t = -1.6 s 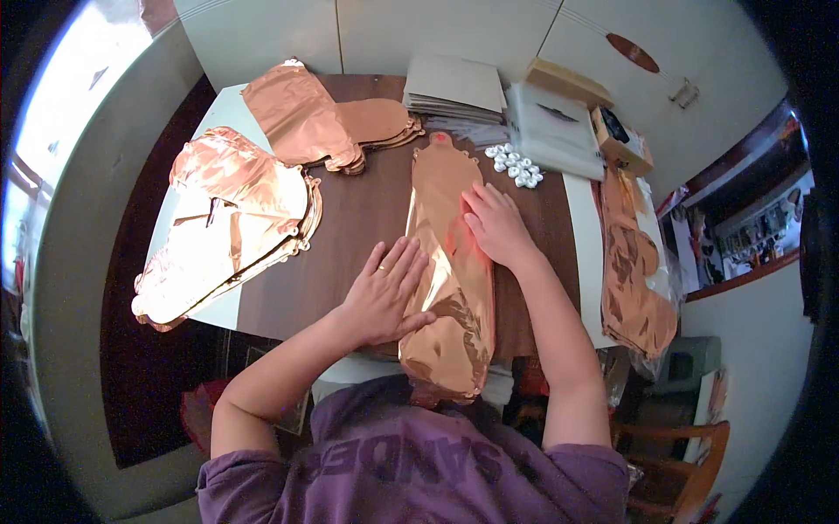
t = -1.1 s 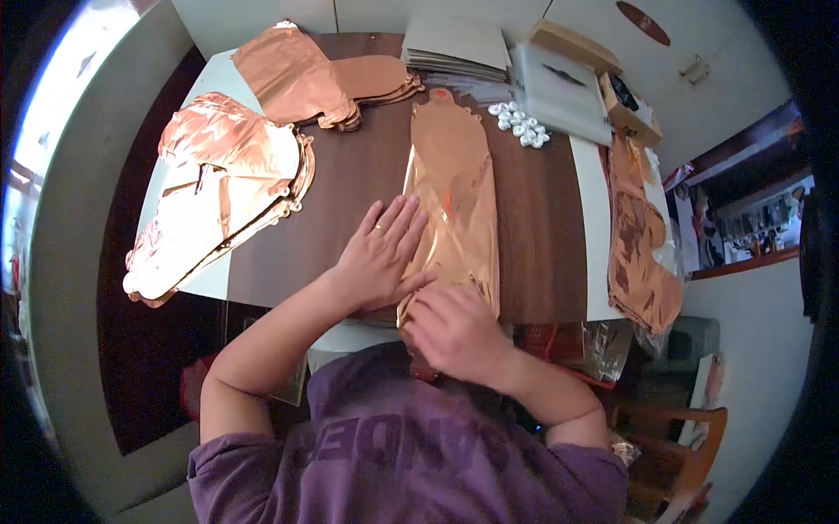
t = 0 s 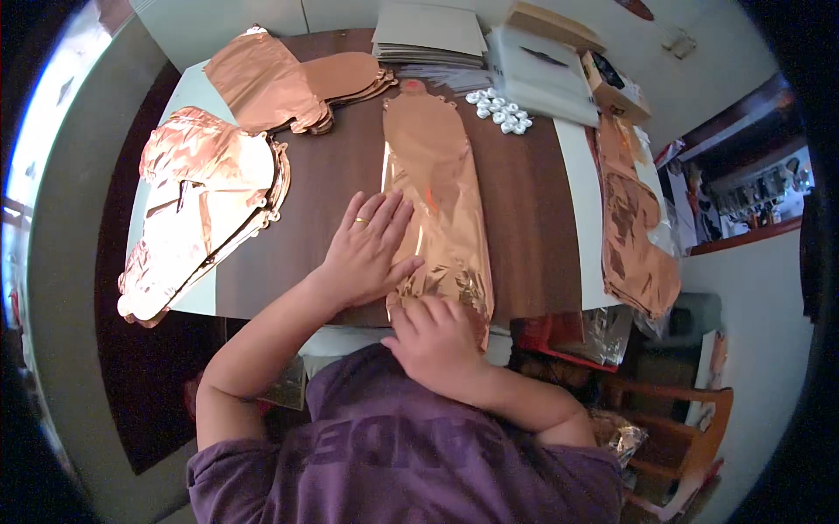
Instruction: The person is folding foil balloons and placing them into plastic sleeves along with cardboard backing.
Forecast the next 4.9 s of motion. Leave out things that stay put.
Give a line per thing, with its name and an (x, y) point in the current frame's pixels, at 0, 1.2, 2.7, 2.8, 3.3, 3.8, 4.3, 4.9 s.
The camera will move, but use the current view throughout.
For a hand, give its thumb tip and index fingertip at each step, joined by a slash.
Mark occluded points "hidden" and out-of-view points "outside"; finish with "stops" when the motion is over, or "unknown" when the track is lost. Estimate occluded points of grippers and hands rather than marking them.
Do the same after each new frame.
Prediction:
bundle of rose gold foil balloons: (438, 214) (444, 219) (445, 220) (442, 220) (442, 212) (445, 205) (444, 224) (448, 283)
FALL printed cardboard backing: (430, 26) (430, 26) (430, 26) (430, 26) (430, 26) (428, 26) (437, 40) (457, 206)
left hand: (416, 260)/(403, 202) (417, 277)/(412, 219) (440, 244)/(416, 181) (442, 253)/(416, 190) (440, 264)/(417, 196) (445, 268)/(422, 203) (439, 267)/(417, 207) (431, 285)/(447, 235)
right hand: (394, 340)/(398, 306) (404, 324)/(401, 299) (460, 258)/(472, 208) (457, 256)/(471, 206) (465, 237)/(468, 191) (469, 61)/(464, 48) (515, 93)/(513, 96) (483, 348)/(481, 273)

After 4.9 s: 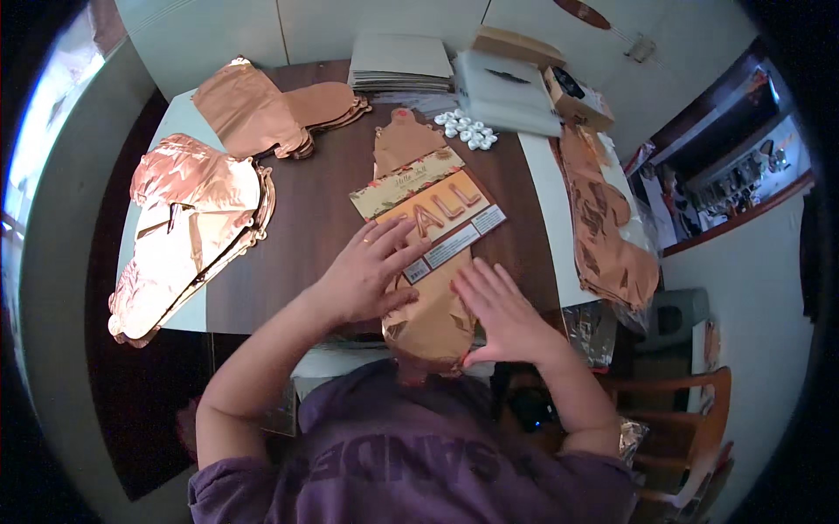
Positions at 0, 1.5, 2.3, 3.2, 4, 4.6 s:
bundle of rose gold foil balloons: (427, 291) (430, 329) (423, 239) (442, 189) (447, 196) (444, 288)
FALL printed cardboard backing: (429, 214) (423, 259) (423, 255) (451, 279) (443, 290) (443, 289)
left hand: (411, 293)/(423, 243) (378, 327)/(386, 305) (412, 345)/(439, 295) (363, 356)/(362, 339) (418, 313)/(432, 267) (411, 302)/(439, 240)
right hand: (467, 352)/(458, 278) (471, 329)/(469, 313) (481, 240)/(488, 203) (511, 230)/(508, 231) (460, 210)/(464, 211) (482, 296)/(461, 270)

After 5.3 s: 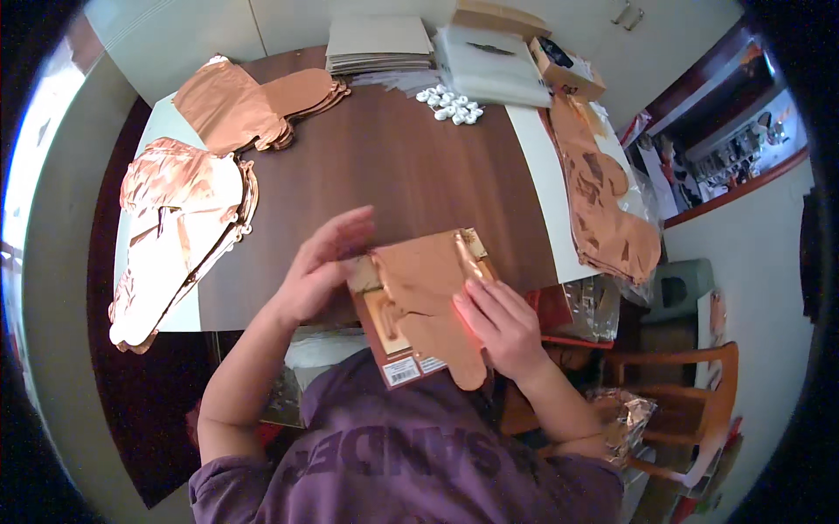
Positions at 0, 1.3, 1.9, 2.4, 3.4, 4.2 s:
bundle of rose gold foil balloons: (430, 295) (443, 256) (429, 260) (442, 264) (444, 258) (354, 210)
FALL printed cardboard backing: (422, 309) (457, 282) (437, 290) (443, 289) (448, 288) (447, 266)
left hand: (357, 272)/(371, 218) (413, 314)/(412, 253) (391, 309)/(397, 265) (407, 324)/(408, 283) (406, 305)/(417, 267) (303, 187)/(290, 167)
right hand: (470, 320)/(459, 295) (477, 356)/(479, 347) (442, 296)/(466, 239) (496, 273)/(497, 275) (504, 261)/(488, 265) (483, 307)/(504, 257)

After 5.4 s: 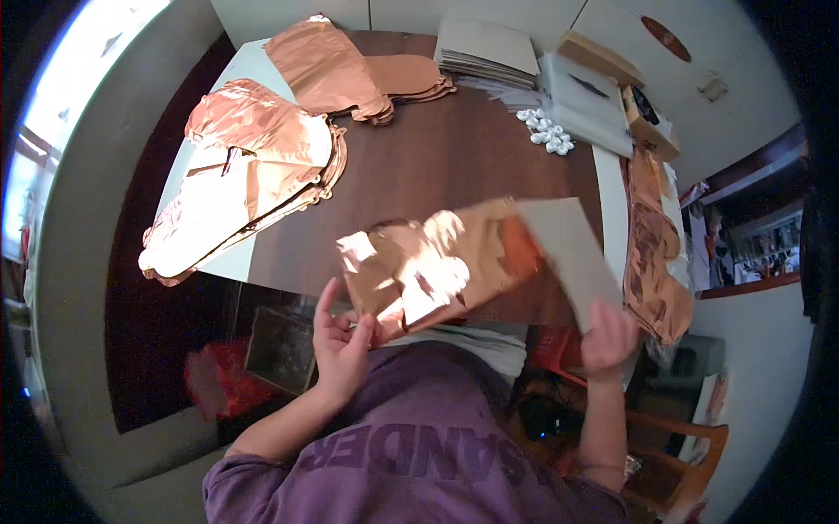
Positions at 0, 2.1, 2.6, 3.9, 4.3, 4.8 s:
bundle of rose gold foil balloons: (439, 269) (461, 249) (462, 250) (460, 241) (462, 235) (460, 227)
FALL printed cardboard backing: (570, 259) (568, 247) (590, 264) (558, 221) stops
left hand: (368, 318)/(332, 280) (410, 320)/(427, 296) (410, 314)/(426, 297) (404, 316)/(432, 298) (398, 318)/(433, 291) (399, 318)/(431, 276)
right hand: (596, 320)/(593, 302) (535, 332)/(551, 277) (598, 325)/(602, 318) (472, 303)/(472, 260) (466, 292)/(464, 252) (469, 281)/(466, 241)

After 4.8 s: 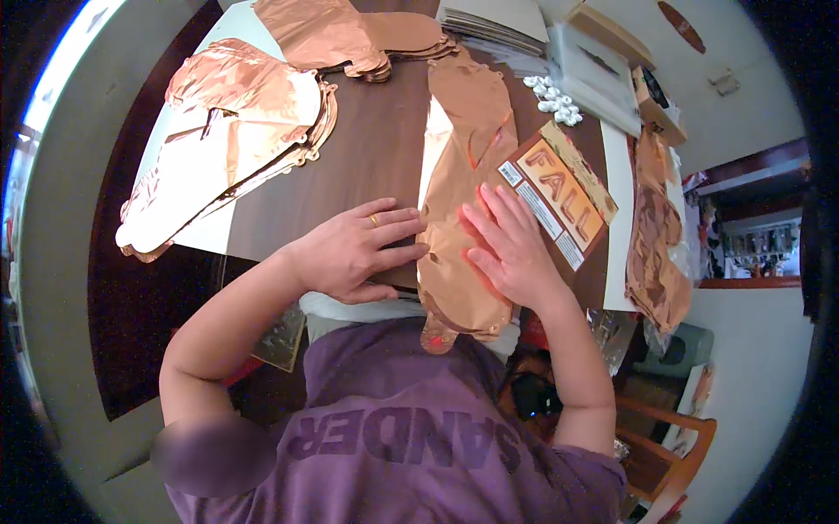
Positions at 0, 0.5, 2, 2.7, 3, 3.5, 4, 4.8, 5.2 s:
bundle of rose gold foil balloons: (461, 194) (461, 194) (482, 212) (484, 204) (476, 204) (473, 201) (477, 206) stops
left hand: (392, 291)/(428, 246) (375, 308)/(427, 257) (411, 307)/(455, 252) (466, 217)/(449, 152) unknown
right hand: (468, 253)/(467, 209) (476, 259)/(478, 214) (521, 241)/(511, 218) (506, 180)/(502, 160) (474, 171)/(476, 137) (439, 95)/(502, 66) (443, 87)/(498, 65) (456, 89)/(493, 77) (470, 98)/(494, 91)

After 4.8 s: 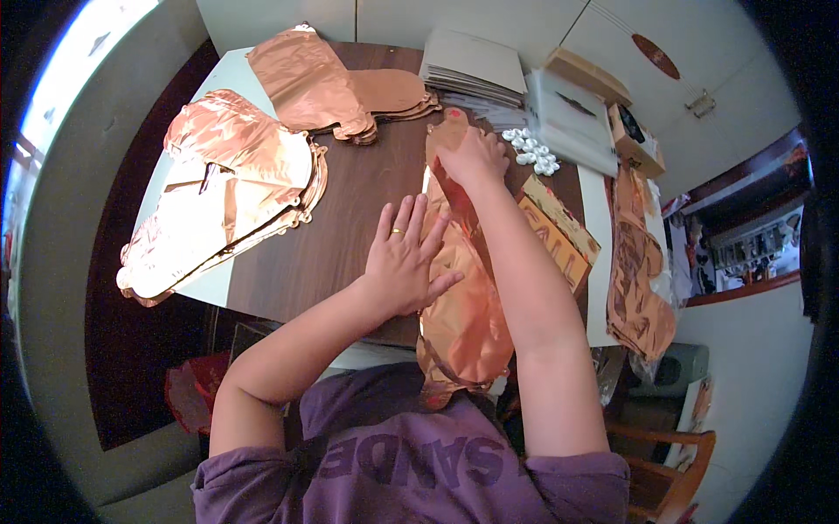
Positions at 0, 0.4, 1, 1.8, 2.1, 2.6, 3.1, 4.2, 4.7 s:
right hand: (438, 146)/(474, 131) (452, 155)/(474, 146) (426, 366)/(429, 330) (409, 365)/(419, 325) (408, 365)/(417, 326) (506, 296)/(505, 272) (484, 279)/(489, 245) (473, 283)/(484, 233) unknown

